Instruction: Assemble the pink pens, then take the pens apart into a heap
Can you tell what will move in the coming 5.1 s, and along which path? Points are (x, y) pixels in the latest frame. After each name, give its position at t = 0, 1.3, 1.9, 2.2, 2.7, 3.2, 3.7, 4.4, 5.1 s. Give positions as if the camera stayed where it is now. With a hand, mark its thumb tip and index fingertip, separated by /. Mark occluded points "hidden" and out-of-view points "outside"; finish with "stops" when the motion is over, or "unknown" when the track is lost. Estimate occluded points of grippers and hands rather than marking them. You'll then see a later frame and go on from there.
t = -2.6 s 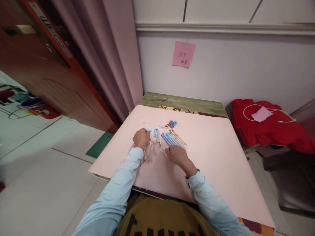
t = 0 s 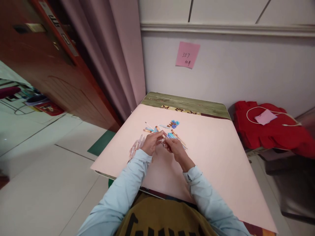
peach pink pen: hidden hidden hidden hidden hidden (178, 137) (164, 132) (163, 135) (165, 137)
left hand: (164, 131)/(164, 134) (167, 131)/(160, 122) (155, 133)/(152, 127) (154, 135)/(151, 131) (150, 132)/(150, 131) (152, 131)/(154, 130) (165, 131)/(166, 131) (164, 130)/(162, 131) (165, 131)/(160, 126)
right hand: (164, 137)/(165, 144) (165, 140)/(170, 143) (167, 136)/(168, 138) (170, 139)/(172, 142) (166, 131)/(166, 133) (183, 140)/(183, 140) (166, 135)/(165, 141) (167, 135)/(164, 143) (164, 140)/(167, 144)

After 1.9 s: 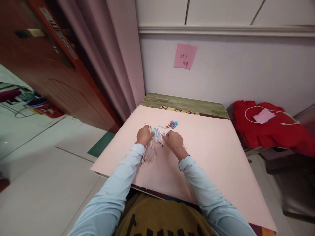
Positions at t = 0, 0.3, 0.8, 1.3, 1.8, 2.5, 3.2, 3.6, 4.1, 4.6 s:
peach pink pen: hidden hidden hidden (177, 137) (163, 133) (162, 135) (164, 137) (165, 138) (162, 138) (162, 137)
left hand: (154, 134)/(151, 128) (153, 136)/(151, 132) (149, 133)/(150, 132) (151, 132)/(153, 131) (164, 131)/(165, 131) (162, 131)/(161, 131) (164, 131)/(159, 126) (155, 130)/(151, 125) (157, 132)/(153, 129) (151, 130)/(152, 130)
right hand: (166, 137)/(167, 139) (169, 139)/(171, 143) (165, 131)/(165, 134) (182, 140)/(182, 141) (165, 136)/(164, 141) (166, 135)/(163, 144) (163, 140)/(166, 144) (167, 139)/(167, 146) (166, 140)/(167, 146) (165, 135)/(165, 136)

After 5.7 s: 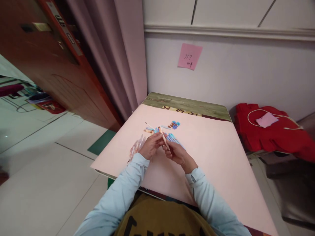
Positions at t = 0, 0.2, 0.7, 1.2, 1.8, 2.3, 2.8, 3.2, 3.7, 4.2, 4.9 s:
left hand: (163, 134)/(165, 135) (162, 134)/(164, 134) (162, 134)/(162, 137) (164, 133)/(163, 136) (167, 133)/(161, 124) (166, 132)/(161, 125) (164, 128)/(159, 125) (157, 130)/(155, 124) (156, 129)/(154, 127) (150, 124)/(152, 123) (151, 125)/(153, 123)
right hand: (165, 140)/(164, 144) (163, 140)/(163, 145) (161, 142)/(162, 148) (163, 139)/(165, 145) (166, 138)/(166, 144) (168, 136)/(165, 144) (168, 138)/(169, 144) (170, 135)/(170, 135) (165, 134)/(167, 136) (168, 128)/(166, 130) (182, 140)/(182, 143)

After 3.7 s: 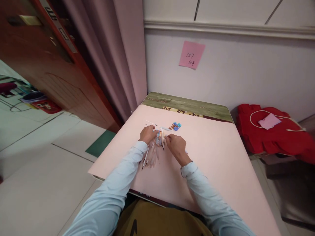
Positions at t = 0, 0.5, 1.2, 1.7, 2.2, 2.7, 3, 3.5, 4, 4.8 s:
light blue pen: hidden hidden (180, 141) (185, 133) (187, 132) (185, 135) (175, 133) (165, 139) (165, 138) (174, 134)
left hand: (157, 131)/(155, 129) (150, 125)/(153, 124) (151, 127)/(154, 125) (148, 125)/(150, 121) (150, 126)/(153, 127) (152, 127)/(156, 126) (166, 126)/(168, 126) (164, 134)/(165, 132) (165, 133)/(164, 133) (172, 130)/(163, 123)
right hand: (167, 137)/(168, 139) (170, 130)/(167, 132) (184, 143)/(184, 146) (188, 139)/(187, 139) (189, 136)/(187, 136) (187, 138)/(186, 135) (178, 135)/(175, 137) (165, 136)/(166, 143) (167, 137)/(165, 144) (172, 136)/(174, 139)

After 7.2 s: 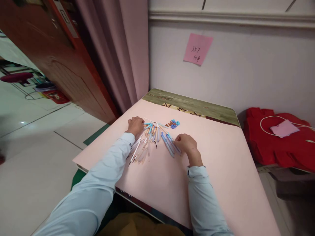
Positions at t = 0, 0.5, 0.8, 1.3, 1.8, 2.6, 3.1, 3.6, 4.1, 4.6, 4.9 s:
light blue pen: (174, 142) (176, 140) (176, 137) (160, 132) (156, 128) (162, 130) (163, 130) (164, 129) (163, 127) hidden hidden
periwinkle blue pen: (170, 144) (170, 144) (170, 144) hidden hidden hidden hidden hidden hidden hidden (171, 138)
left hand: (143, 124)/(144, 124) (141, 124)/(143, 124) (141, 124)/(143, 123) (159, 125)/(160, 125) (159, 125)/(160, 128) (162, 125)/(152, 117) (162, 124)/(153, 118) (152, 130)/(150, 121) (153, 133)/(149, 127) (148, 130)/(148, 127) (144, 132)/(147, 129)
right hand: (176, 143)/(177, 144) (179, 143)/(178, 143) (181, 140)/(180, 140) (160, 130)/(159, 137) (159, 132)/(158, 138) (163, 132)/(166, 135) (165, 133)/(167, 133) (171, 132)/(168, 135) (171, 132)/(171, 132) (172, 132)/(168, 131) (173, 136)/(172, 136)

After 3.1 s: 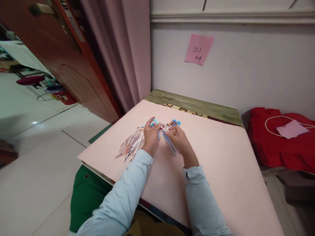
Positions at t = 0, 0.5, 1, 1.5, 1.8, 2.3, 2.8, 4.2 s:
periwinkle blue pen: hidden hidden hidden hidden (171, 137) (176, 140) (159, 134) (151, 127)
left hand: (162, 123)/(154, 117) (153, 129)/(151, 120) (153, 132)/(150, 126) (149, 129)/(149, 127) (145, 131)/(148, 128) (150, 129)/(151, 127) (157, 126)/(157, 125) (152, 125)/(157, 126)
right hand: (165, 132)/(167, 132) (171, 131)/(169, 134) (171, 131)/(171, 132) (172, 131)/(169, 131) (173, 135)/(172, 135) (177, 142)/(177, 142) (159, 132)/(158, 139) (153, 129)/(152, 137)

